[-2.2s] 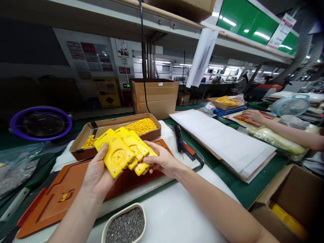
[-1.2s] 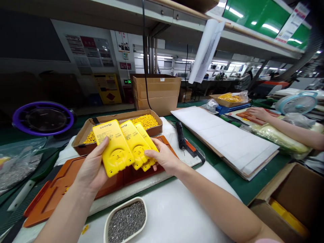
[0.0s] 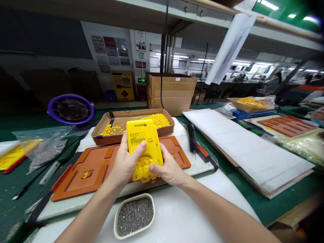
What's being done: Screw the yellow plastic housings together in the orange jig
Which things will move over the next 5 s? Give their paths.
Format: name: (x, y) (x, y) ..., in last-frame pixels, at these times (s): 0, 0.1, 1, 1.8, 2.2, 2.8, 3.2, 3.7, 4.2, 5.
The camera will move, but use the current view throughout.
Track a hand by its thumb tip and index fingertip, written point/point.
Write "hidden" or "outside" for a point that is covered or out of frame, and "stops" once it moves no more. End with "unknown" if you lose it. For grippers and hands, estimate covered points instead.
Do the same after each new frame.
yellow plastic housing: hidden hidden (164, 148) (173, 151) (171, 152) (171, 149) stops
yellow plastic housing: hidden hidden (155, 145) (143, 147) (140, 147) (147, 142) (152, 151) (148, 154) stops
yellow plastic housing: hidden hidden (147, 139) (138, 158) (135, 157) (140, 164) (124, 154) (120, 162) (117, 162) (117, 162)
yellow plastic housing: hidden hidden hidden (138, 143) (132, 144) (139, 145) (112, 136) (107, 152) (71, 172) (69, 174)
left hand: (148, 144)/(137, 127) (151, 146)/(136, 126) (132, 137)/(141, 136) (132, 142)/(134, 136) (127, 141)/(129, 135) (134, 142)/(138, 138) (115, 136)/(117, 133) (116, 148)/(110, 150) (89, 152)/(79, 156) (92, 156)/(75, 158)
right hand: (150, 167)/(150, 144) (148, 168)/(149, 145) (163, 153)/(149, 150) (175, 145)/(175, 133) (178, 147)/(177, 142) (162, 153)/(158, 139) (160, 154)/(153, 148) (153, 162)/(149, 158) (148, 171)/(145, 166) (147, 171)/(144, 167)

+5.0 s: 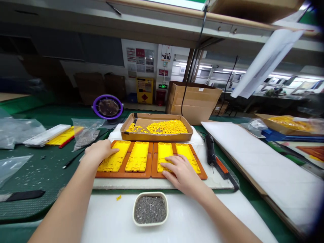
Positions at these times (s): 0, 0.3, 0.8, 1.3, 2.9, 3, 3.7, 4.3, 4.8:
yellow plastic housing: (138, 157) (138, 157) (129, 152) (135, 157) hidden (139, 154) (139, 157) stops
black electric screwdriver: (210, 149) (210, 149) (210, 149) (210, 149) (212, 151) (212, 152) (212, 117) (183, 112) (188, 112)
left hand: (119, 147)/(108, 146) (137, 151)/(128, 151) (135, 156)/(133, 157) (140, 153)/(135, 156) unknown
right hand: (164, 172)/(161, 167) (165, 172)/(161, 167) (165, 171)/(161, 167) (165, 171)/(161, 166) (207, 143)/(213, 139) (208, 142)/(211, 141) (221, 91)/(206, 93) (170, 104)/(170, 107) (174, 104)/(176, 108)

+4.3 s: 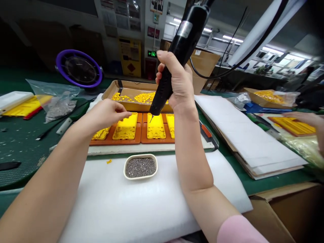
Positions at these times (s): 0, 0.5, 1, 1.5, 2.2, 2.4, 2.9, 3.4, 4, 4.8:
black electric screwdriver: (176, 61) (185, 59) (184, 55) (186, 50) (149, 57) (145, 58) (147, 58) (146, 58) (147, 55) (144, 62)
left hand: (131, 117)/(125, 120) (141, 160)/(142, 166) (144, 160)/(148, 168) (133, 163)/(139, 168) (135, 164)/(139, 169) (140, 164)/(141, 169) (132, 141)/(129, 145) (123, 130)/(122, 135) (129, 132)/(124, 137) (115, 120)/(114, 127)
right hand: (160, 48)/(160, 57) (165, 48)/(168, 58) (165, 50)/(164, 57) (165, 48)/(166, 55) (140, 55)/(143, 62) (137, 57)/(141, 63) (144, 51)/(146, 60) (147, 48)/(151, 62) (146, 45)/(148, 58) (146, 48)/(148, 59)

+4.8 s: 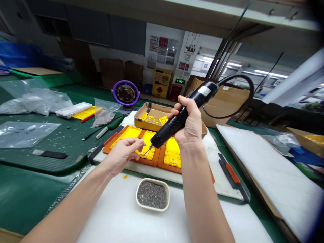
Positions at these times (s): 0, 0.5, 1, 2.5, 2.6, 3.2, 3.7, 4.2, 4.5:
black electric screwdriver: (184, 114) (146, 107) (140, 112) hidden hidden hidden (120, 105) (139, 113) (158, 113)
left hand: (143, 141)/(140, 146) (110, 130)/(110, 134) (107, 129)/(109, 132) unknown
right hand: (184, 95)/(182, 100) (138, 95)/(142, 95) (131, 101)/(136, 102) unknown

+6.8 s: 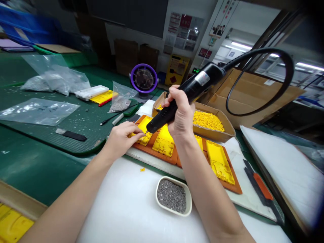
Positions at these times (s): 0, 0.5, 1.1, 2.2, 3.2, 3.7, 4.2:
black electric screwdriver: (184, 98) (173, 101) (144, 87) (217, 108) (211, 105) (201, 107) (186, 101)
left hand: (143, 133)/(141, 136) (134, 124)/(134, 125) (134, 124)/(133, 124) (158, 143)/(155, 146) (156, 140)/(154, 143) (154, 139)/(155, 138) (155, 140)/(155, 139)
right hand: (173, 87)/(173, 90) (164, 90)/(164, 95) (125, 87)/(132, 94) (215, 89)/(211, 101) (197, 95)/(196, 99) (189, 100)/(189, 102) (169, 104)/(173, 106)

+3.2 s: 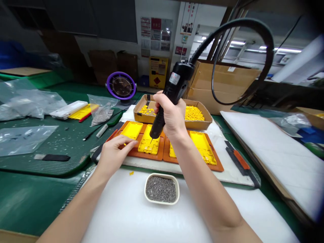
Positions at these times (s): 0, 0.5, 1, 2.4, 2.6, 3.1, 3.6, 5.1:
black electric screwdriver: (171, 100) (166, 103) (149, 101) (171, 108) (171, 108) (170, 103) (164, 103) (178, 101)
left hand: (137, 143)/(136, 146) (135, 142)/(137, 141) (135, 143)/(137, 142) (139, 147)/(137, 146) (139, 146)/(137, 145) (172, 196)/(167, 189) (168, 190)/(165, 194) (143, 149)/(142, 152)
right hand: (156, 94)/(158, 98) (154, 99)/(155, 101) (135, 106)/(139, 107) (166, 94)/(168, 100) (167, 93)/(169, 100) (158, 96)/(161, 103) (152, 101)/(154, 105) (171, 86)/(173, 96)

